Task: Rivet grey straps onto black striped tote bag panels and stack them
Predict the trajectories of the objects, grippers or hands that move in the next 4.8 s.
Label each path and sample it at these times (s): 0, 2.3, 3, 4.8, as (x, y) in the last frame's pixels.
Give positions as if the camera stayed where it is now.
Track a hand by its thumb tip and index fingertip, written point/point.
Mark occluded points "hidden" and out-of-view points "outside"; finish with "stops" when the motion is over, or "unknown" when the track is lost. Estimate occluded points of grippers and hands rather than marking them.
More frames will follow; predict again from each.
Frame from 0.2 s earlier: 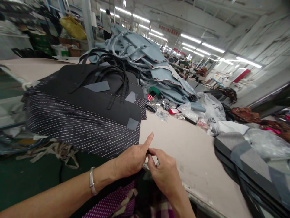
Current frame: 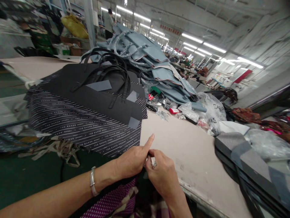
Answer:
black striped tote bag panel: (85, 111) (154, 162) (146, 171) (152, 175)
white-handled hand tool: (154, 163) (211, 198) (176, 172) hidden
left hand: (144, 158)/(152, 136) (165, 140)/(163, 138) (154, 150)/(155, 146) unknown
right hand: (152, 158)/(147, 153) (190, 181)/(186, 181) (164, 167)/(161, 168) (202, 162)/(197, 160)

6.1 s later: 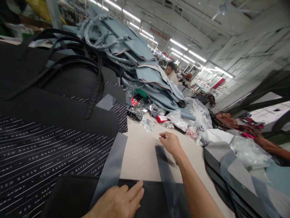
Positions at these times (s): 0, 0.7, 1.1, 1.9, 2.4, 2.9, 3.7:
black striped tote bag panel: (140, 200) (141, 212) outside outside outside outside outside
white-handled hand tool: hidden hidden (166, 163) (155, 187) (172, 201) (160, 187) (150, 189)
right hand: (162, 138)/(160, 136) (156, 134)/(156, 135) (156, 161)/(156, 170) (149, 185)/(149, 194) (190, 172)/(184, 174) (186, 166)/(181, 170) (147, 169)/(139, 179)

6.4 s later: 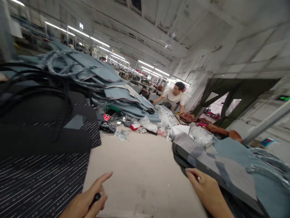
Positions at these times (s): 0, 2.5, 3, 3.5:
black striped tote bag panel: (39, 157) outside outside (68, 208)
white-handled hand tool: (199, 179) hidden hidden outside
left hand: (101, 190)/(109, 171) outside/(16, 134) outside/(9, 134) (98, 165)/(95, 160)

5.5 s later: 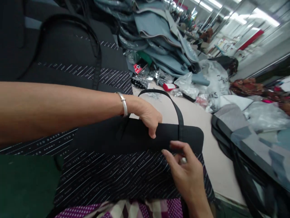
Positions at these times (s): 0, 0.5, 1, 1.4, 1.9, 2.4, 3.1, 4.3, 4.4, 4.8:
black striped tote bag panel: hidden (153, 144) (148, 158) (150, 147) (132, 133) (130, 131) (139, 143) (143, 146) (143, 145) (141, 143)
white-handled hand tool: (183, 161) (185, 149) (186, 140) (187, 134) hidden hidden (168, 130) (171, 131) (169, 131) (166, 130)
right hand: (167, 149)/(171, 143) (189, 158)/(182, 149) (189, 178)/(173, 157) (179, 130)/(174, 129) (157, 99)/(155, 100) (157, 98)/(156, 101) (158, 130)/(156, 133) (197, 117)/(193, 119) (196, 117)/(192, 118) (192, 114)/(188, 116)

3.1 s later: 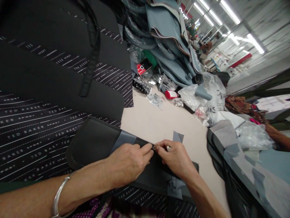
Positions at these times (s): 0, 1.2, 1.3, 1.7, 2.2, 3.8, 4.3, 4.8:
black striped tote bag panel: (136, 170) (137, 172) (137, 171) (136, 174) (142, 169) (136, 155) (218, 153) (240, 157)
white-handled hand tool: (169, 148) (172, 151) (171, 151) (169, 150) (165, 155) hidden hidden hidden
left hand: (145, 161)/(153, 153) (148, 161)/(153, 154) (148, 162)/(153, 154) (146, 161)/(152, 154) (148, 161)/(150, 157) (147, 154)/(143, 156) unknown
right hand: (158, 147)/(154, 150) (205, 141)/(200, 141) (204, 140)/(199, 141) (201, 138)/(197, 140) (177, 131)/(167, 136) (165, 217)/(173, 181) outside unknown

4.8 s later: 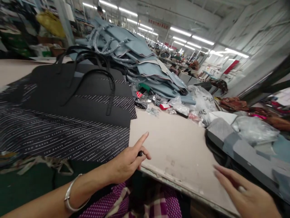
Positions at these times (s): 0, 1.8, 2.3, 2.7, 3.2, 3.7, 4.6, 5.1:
black striped tote bag panel: (77, 124) (81, 128) (82, 126) (104, 135) (138, 157) (133, 154) (132, 151) (136, 157)
white-handled hand tool: hidden hidden hidden hidden (162, 167) (157, 167) (156, 165) hidden
left hand: (143, 158)/(147, 133) (93, 122)/(103, 110) (82, 110)/(87, 102) (111, 116)/(109, 112) (146, 143)/(144, 140) (145, 144)/(145, 138) (143, 151)/(144, 153) (160, 152)/(159, 155)

